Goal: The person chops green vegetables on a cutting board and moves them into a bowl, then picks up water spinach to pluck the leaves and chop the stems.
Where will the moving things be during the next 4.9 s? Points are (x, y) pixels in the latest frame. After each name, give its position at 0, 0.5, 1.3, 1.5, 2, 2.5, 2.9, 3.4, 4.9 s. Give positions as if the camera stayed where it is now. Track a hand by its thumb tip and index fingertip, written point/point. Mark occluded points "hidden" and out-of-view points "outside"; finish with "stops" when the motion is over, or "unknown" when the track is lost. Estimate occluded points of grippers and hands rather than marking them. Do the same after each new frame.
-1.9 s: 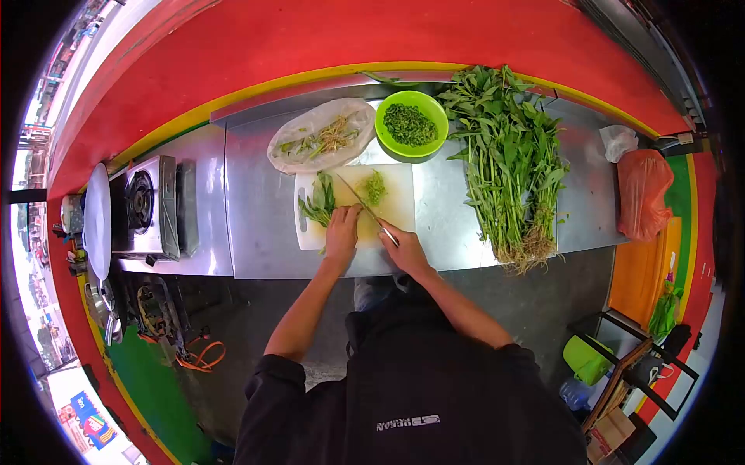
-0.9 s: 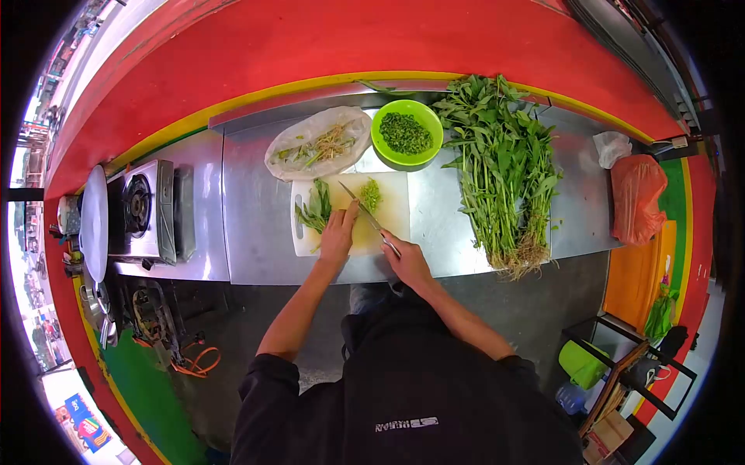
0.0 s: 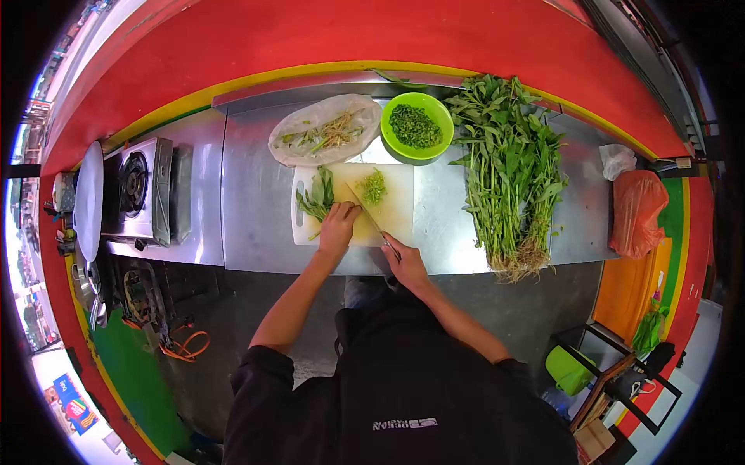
right hand: (384, 245)/(385, 231) (382, 240)/(382, 225) (378, 234)/(378, 220) (381, 237)/(380, 222) (380, 237)/(379, 222) (380, 236)/(379, 220) (376, 233)/(375, 218) stops

